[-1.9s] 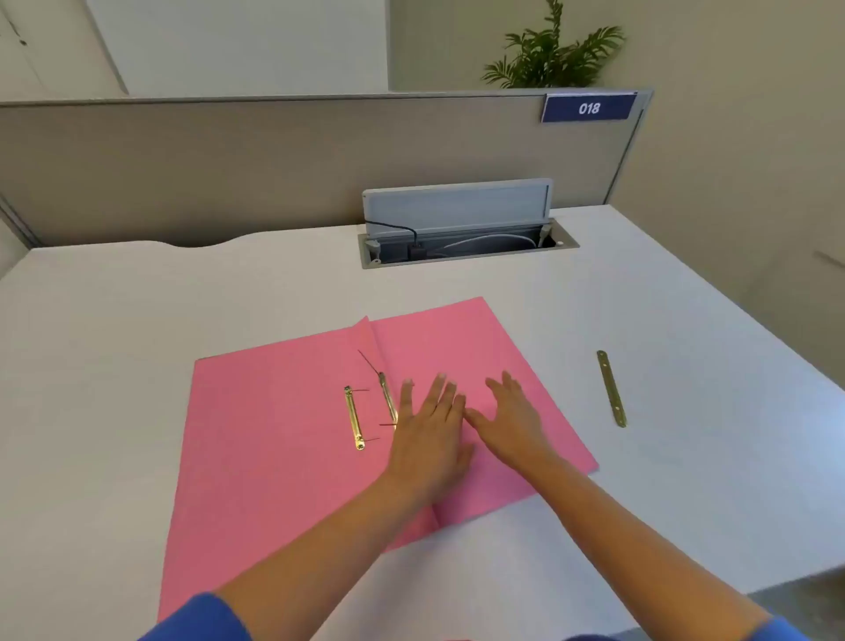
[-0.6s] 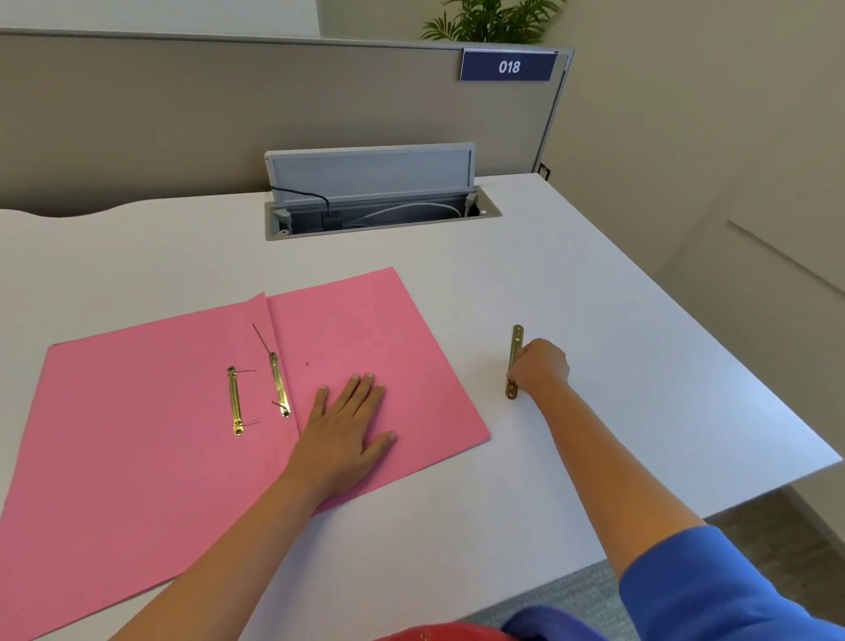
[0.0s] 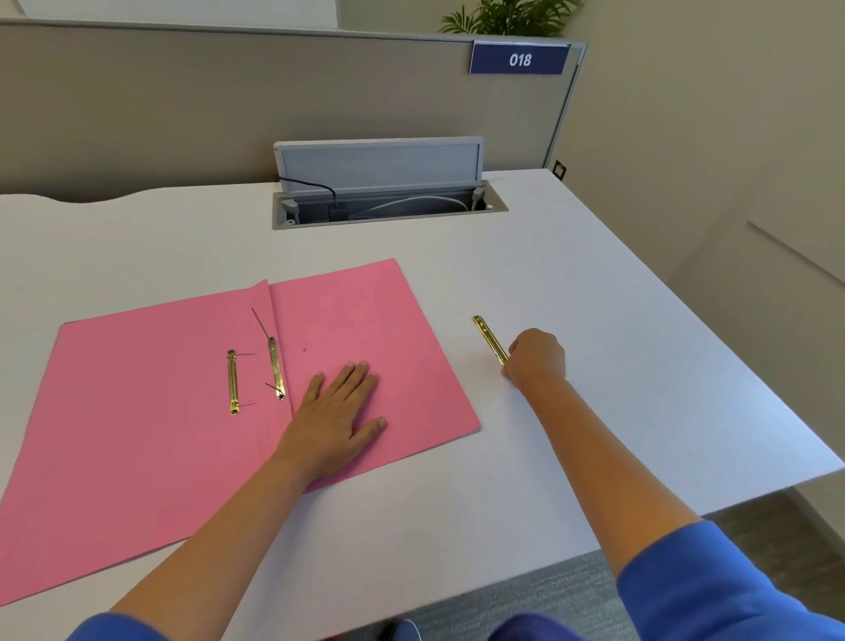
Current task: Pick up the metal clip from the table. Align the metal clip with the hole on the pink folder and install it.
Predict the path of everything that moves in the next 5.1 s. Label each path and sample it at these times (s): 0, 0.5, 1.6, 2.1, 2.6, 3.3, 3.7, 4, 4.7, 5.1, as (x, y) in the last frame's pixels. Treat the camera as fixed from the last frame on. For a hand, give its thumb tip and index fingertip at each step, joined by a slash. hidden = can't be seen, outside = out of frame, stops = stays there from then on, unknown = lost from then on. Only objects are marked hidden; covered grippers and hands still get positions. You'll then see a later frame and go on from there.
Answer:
gold metal clip bar: (496, 346) (493, 353) (267, 304) (245, 330) (240, 333) (234, 343) (227, 348) (220, 345) stops
left hand: (381, 416)/(373, 367) (380, 416)/(373, 368) (203, 332)/(209, 315) (251, 327)/(259, 318) (256, 325)/(268, 319) (236, 344)/(245, 321) (242, 381)/(252, 357) (243, 377)/(247, 364) (234, 379)/(236, 370) (232, 381)/(234, 371)
right hand: (517, 370)/(511, 360) (518, 370)/(516, 370) (302, 326)/(295, 330) (280, 348)/(279, 353) (275, 352)/(275, 356) (276, 362)/(267, 366) (260, 362)/(262, 355) (255, 358)/(265, 347) (264, 396)/(259, 388) (269, 377)/(265, 380)

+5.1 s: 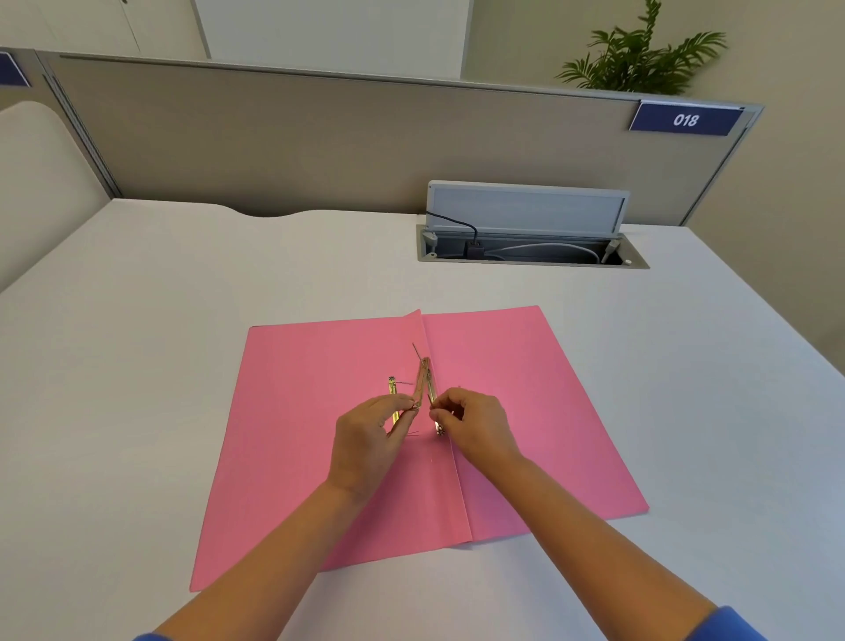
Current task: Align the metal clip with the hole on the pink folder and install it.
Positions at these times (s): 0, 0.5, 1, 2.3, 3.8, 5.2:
gold metal clip bar: (421, 383) (423, 383) (425, 383) (435, 403) stops
left hand: (411, 412)/(413, 403) (412, 410)/(414, 402) (416, 418)/(419, 408) (421, 422)/(422, 392) (438, 423)/(436, 388) (439, 424)/(437, 389)
right hand: (435, 412)/(429, 414) (430, 408)/(425, 410) (428, 410)/(424, 411) (443, 419)/(440, 415) (432, 369)/(431, 367) (423, 360)/(425, 358)

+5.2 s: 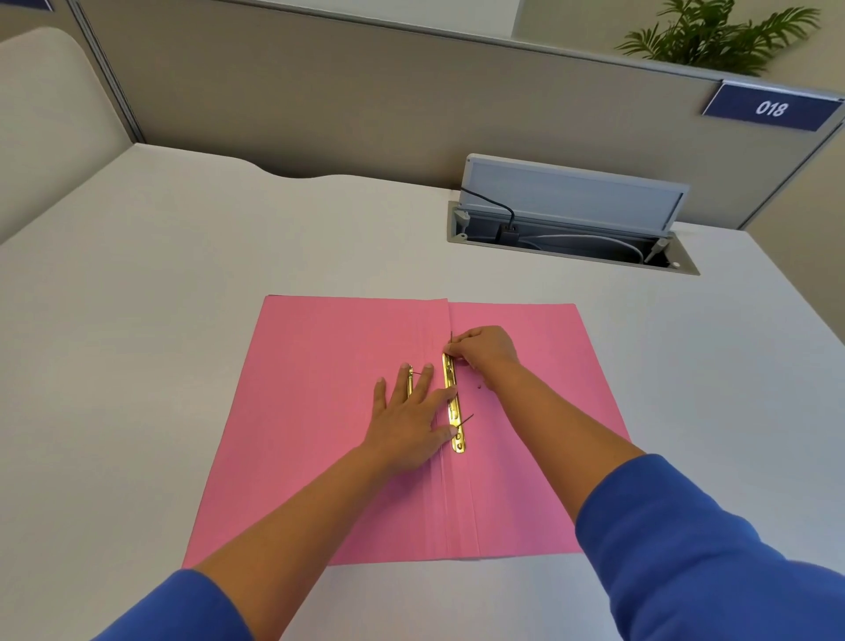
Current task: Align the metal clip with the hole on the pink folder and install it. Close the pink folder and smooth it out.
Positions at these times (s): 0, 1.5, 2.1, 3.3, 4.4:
pink folder: (429, 419) (429, 419) (429, 419) (429, 419) (429, 398)
left hand: (454, 423)/(454, 385) (447, 419)/(453, 383) (447, 418)/(452, 381) (449, 420)/(452, 381) (264, 305)/(249, 308)
right hand: (443, 352)/(446, 350) (475, 443)/(458, 437) (471, 435)/(465, 433) (496, 464)/(518, 421) (473, 442)/(508, 401)

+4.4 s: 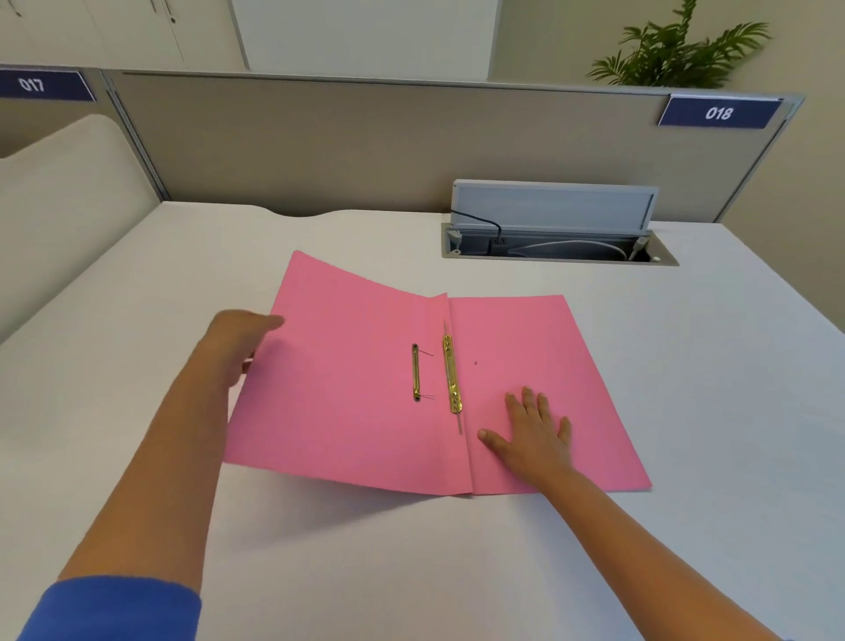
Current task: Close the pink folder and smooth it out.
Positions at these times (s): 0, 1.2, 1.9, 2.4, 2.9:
pink folder: (436, 390) (526, 388) (503, 376) (433, 327) (413, 318)
left hand: (287, 318)/(274, 323) (454, 377)/(452, 384) (430, 394)/(427, 367) (366, 348)/(366, 328) (341, 337)/(350, 331)
right hand: (479, 427)/(509, 389) (604, 409)/(611, 398) (586, 412)/(574, 416) (517, 357)/(501, 354) (485, 349)/(485, 350)

